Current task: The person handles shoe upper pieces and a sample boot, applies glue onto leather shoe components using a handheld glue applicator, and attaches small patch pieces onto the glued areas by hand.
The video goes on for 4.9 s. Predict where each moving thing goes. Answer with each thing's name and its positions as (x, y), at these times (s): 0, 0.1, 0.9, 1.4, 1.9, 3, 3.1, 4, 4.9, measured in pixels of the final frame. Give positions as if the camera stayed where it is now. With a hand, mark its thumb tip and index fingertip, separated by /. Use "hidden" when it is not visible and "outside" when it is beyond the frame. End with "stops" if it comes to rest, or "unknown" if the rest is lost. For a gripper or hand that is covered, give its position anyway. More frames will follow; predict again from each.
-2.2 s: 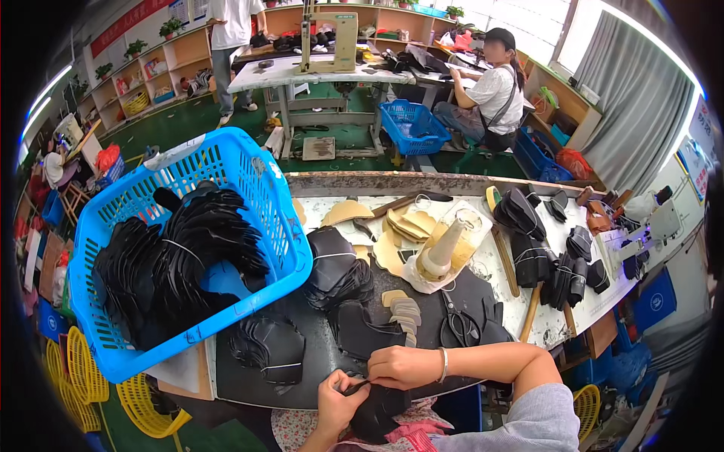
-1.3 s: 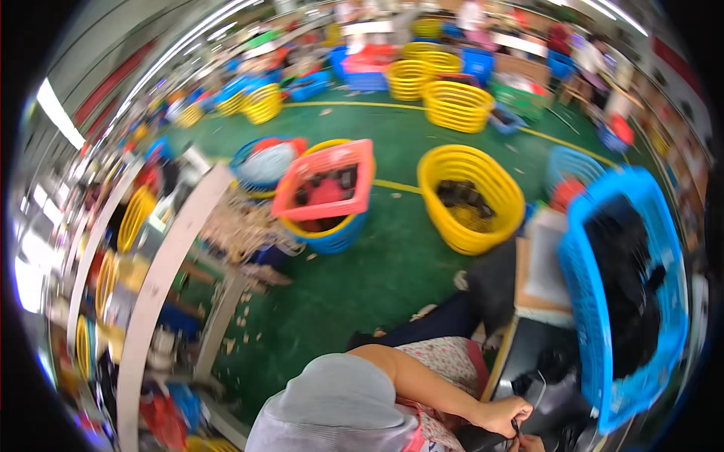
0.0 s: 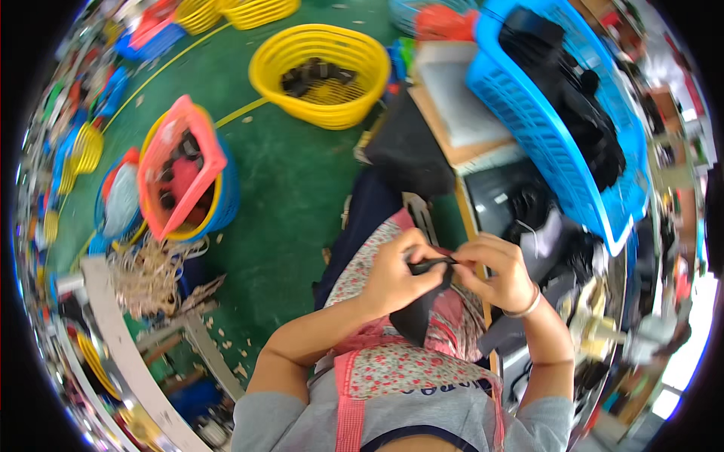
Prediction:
black leather shoe upper piece: (419, 307) (423, 301) (426, 306) (438, 257) (179, 146) (59, 310) (72, 346) (99, 387) (113, 414)
left hand: (441, 270)/(421, 263) (442, 267)/(413, 260) (444, 278)/(418, 269) (456, 234)/(429, 222) (238, 109)/(200, 97) (58, 274)/(61, 297) (68, 313)/(70, 334) (96, 374)/(104, 390) (118, 420)/(133, 431)
right hand: (460, 269)/(462, 259) (461, 268)/(463, 256) (459, 277)/(471, 272) (474, 235)/(481, 222) (275, 94)/(269, 66) (51, 254)/(48, 254) (57, 295)/(54, 295) (64, 311)/(64, 317) unknown

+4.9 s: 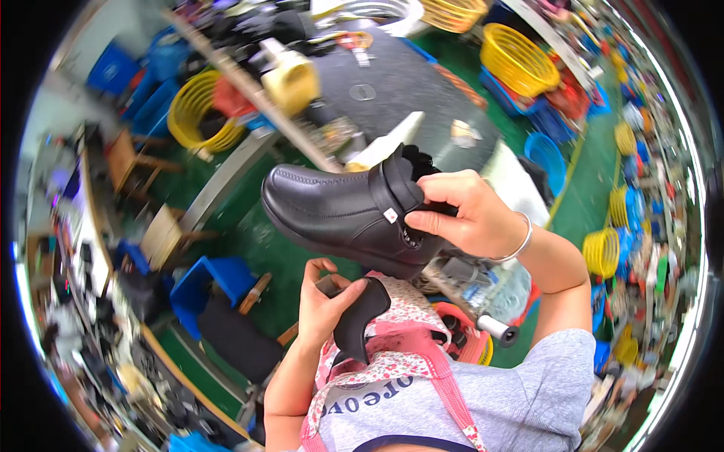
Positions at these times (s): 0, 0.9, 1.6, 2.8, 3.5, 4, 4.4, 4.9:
black leather shoe upper piece: (360, 319) (242, 441) outside (194, 389) (184, 407) (168, 400) (176, 401) (194, 408)
black ankle boot: (353, 215) outside (138, 414) (90, 338) (105, 381) stops
small grey patch piece: (328, 286) (231, 444) outside hidden hidden (174, 406) (182, 408) hidden
left hand: (362, 286)/(337, 279) (220, 434)/(219, 429) outside (195, 395)/(199, 396) (177, 405)/(177, 405) (170, 402)/(168, 403) (177, 404)/(176, 404) (194, 414)/(194, 413)
right hand: (411, 224)/(433, 215) (178, 447)/(177, 439) (120, 395)/(123, 393) (77, 329)/(75, 320) (172, 403)/(170, 407) (161, 399)/(160, 400) (170, 399)/(169, 400) (187, 410)/(186, 411)

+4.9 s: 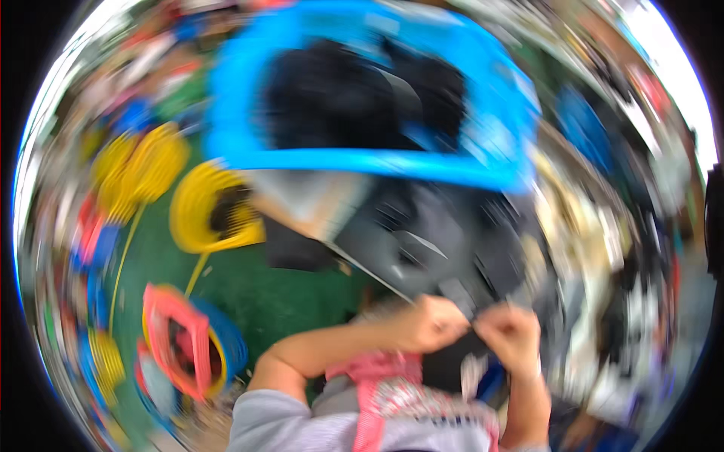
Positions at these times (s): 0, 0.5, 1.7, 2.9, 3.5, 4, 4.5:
black leather shoe upper piece: (450, 359) (425, 305) (431, 304) (466, 357) (488, 348) stops
cream cone-shaped glue pot cover: (602, 255) (602, 255) (602, 255) (602, 255) (602, 255) (622, 260) (599, 319)
left hand: (460, 331)/(463, 326) (426, 283)/(418, 285) (426, 283)/(425, 281) (462, 346)/(463, 339) (486, 327)/(482, 320) (481, 331)/(477, 321) (478, 332)/(476, 322)
right hand: (478, 330)/(483, 326) (431, 270)/(432, 261) (432, 276)/(429, 268) (479, 344)/(483, 335) (606, 259)/(625, 255) (638, 254)/(627, 246) (622, 298)/(613, 300)

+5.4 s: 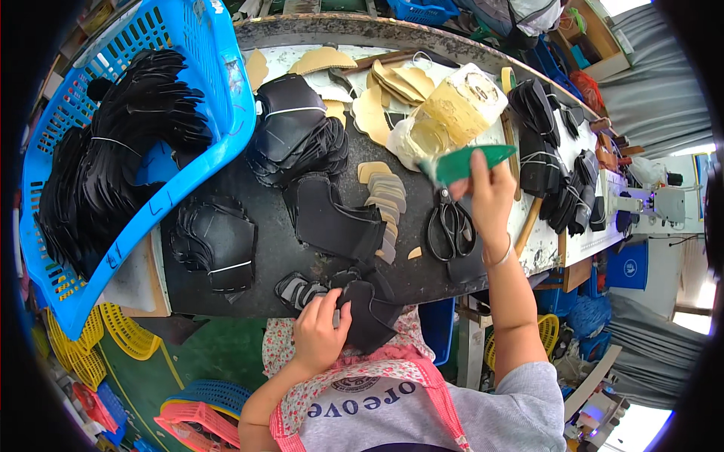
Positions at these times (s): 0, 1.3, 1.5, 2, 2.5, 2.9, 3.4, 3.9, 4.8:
green glue applicator brush: (466, 164) (393, 287) (401, 287) (394, 256) (404, 245) (399, 285) (393, 290) (437, 296) (397, 308)
left hand: (349, 305)/(340, 292) (358, 320)/(353, 303) (359, 322)/(356, 303) (366, 320)/(357, 302) (364, 318)/(357, 302) (361, 321)/(359, 301) (362, 321)/(358, 303) (362, 308)/(351, 293) (363, 307)/(353, 295)
right hand: (475, 154)/(465, 161) (374, 292)/(377, 280) (375, 290)/(383, 275) (363, 271)/(374, 253) (370, 269)/(381, 248) (362, 295)/(371, 279) (357, 296)/(362, 285) (404, 305)/(419, 289) (373, 306)/(386, 301)

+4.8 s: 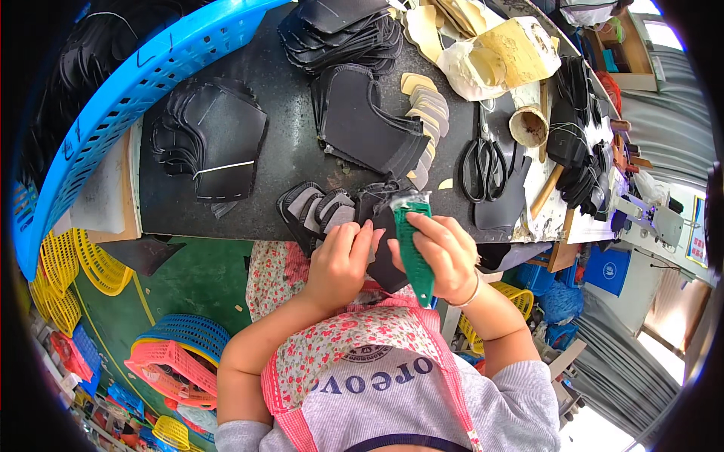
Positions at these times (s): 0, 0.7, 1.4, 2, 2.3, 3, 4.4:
black leather shoe upper piece: (386, 255) (393, 248) (387, 247) (384, 255) (385, 259) (398, 248) (483, 174)
green glue applicator brush: (414, 246) (480, 236) (440, 202) (420, 241) (409, 223) (442, 193) (558, 175)
left hand: (378, 240)/(369, 223) (373, 235)/(365, 226) (373, 239)/(362, 227) (371, 242)/(364, 224) (369, 245)/(364, 225) (381, 240)/(365, 227) (335, 113)/(317, 117)
right hand: (395, 240)/(418, 234) (456, 229)/(478, 229) (401, 226)/(416, 208) (399, 247)/(419, 231) (389, 231)/(403, 215) (418, 191)/(438, 178) (501, 177)/(532, 161)

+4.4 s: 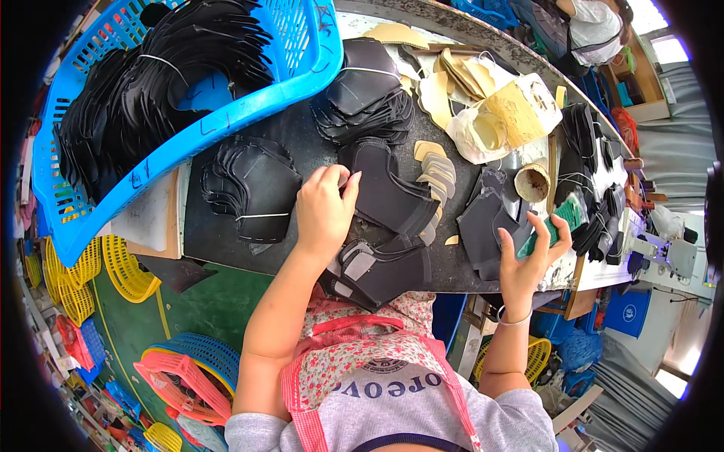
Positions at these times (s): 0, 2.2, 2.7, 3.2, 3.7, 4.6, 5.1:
black leather shoe upper piece: (387, 194) (397, 289) (391, 289) (394, 284) (408, 277) (404, 276) (397, 286)
green glue applicator brush: (554, 226) (441, 292) (414, 292) (412, 288) (452, 288) (469, 252) (451, 241)
small grey patch piece: hidden hidden hidden hidden (399, 296) (379, 258) (374, 279)
left hand: (358, 174)/(343, 177) (373, 283)/(371, 276) (374, 290)/(372, 277) (377, 291)/(373, 276) (399, 297)/(394, 277) (396, 255)/(393, 248) (402, 281)/(401, 270)
right hand: (502, 231)/(529, 215) (424, 302)/(444, 290) (403, 308)/(411, 295) (404, 305)/(409, 290) (441, 291)/(455, 282) (431, 270)/(443, 253) (412, 286)/(418, 273)

